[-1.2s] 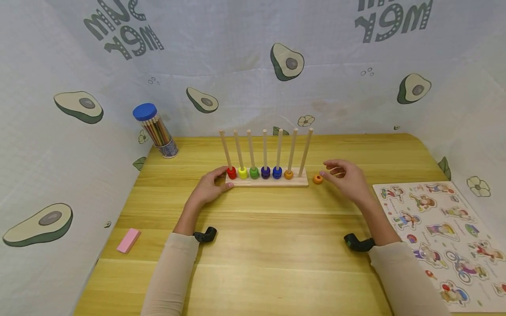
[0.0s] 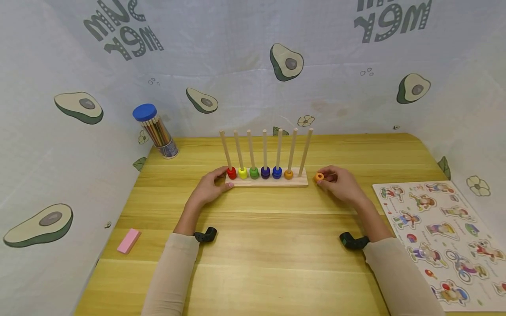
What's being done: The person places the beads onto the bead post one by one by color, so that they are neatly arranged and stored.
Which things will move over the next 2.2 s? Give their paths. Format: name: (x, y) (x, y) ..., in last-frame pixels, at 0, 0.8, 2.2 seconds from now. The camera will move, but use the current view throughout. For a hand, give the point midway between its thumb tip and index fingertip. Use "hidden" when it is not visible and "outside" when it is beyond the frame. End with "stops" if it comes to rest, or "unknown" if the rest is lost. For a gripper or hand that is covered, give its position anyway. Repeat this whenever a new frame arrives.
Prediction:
orange wooden bead: (319, 177) (334, 146) (296, 128)
right hand: (329, 178) (344, 146) (304, 129)

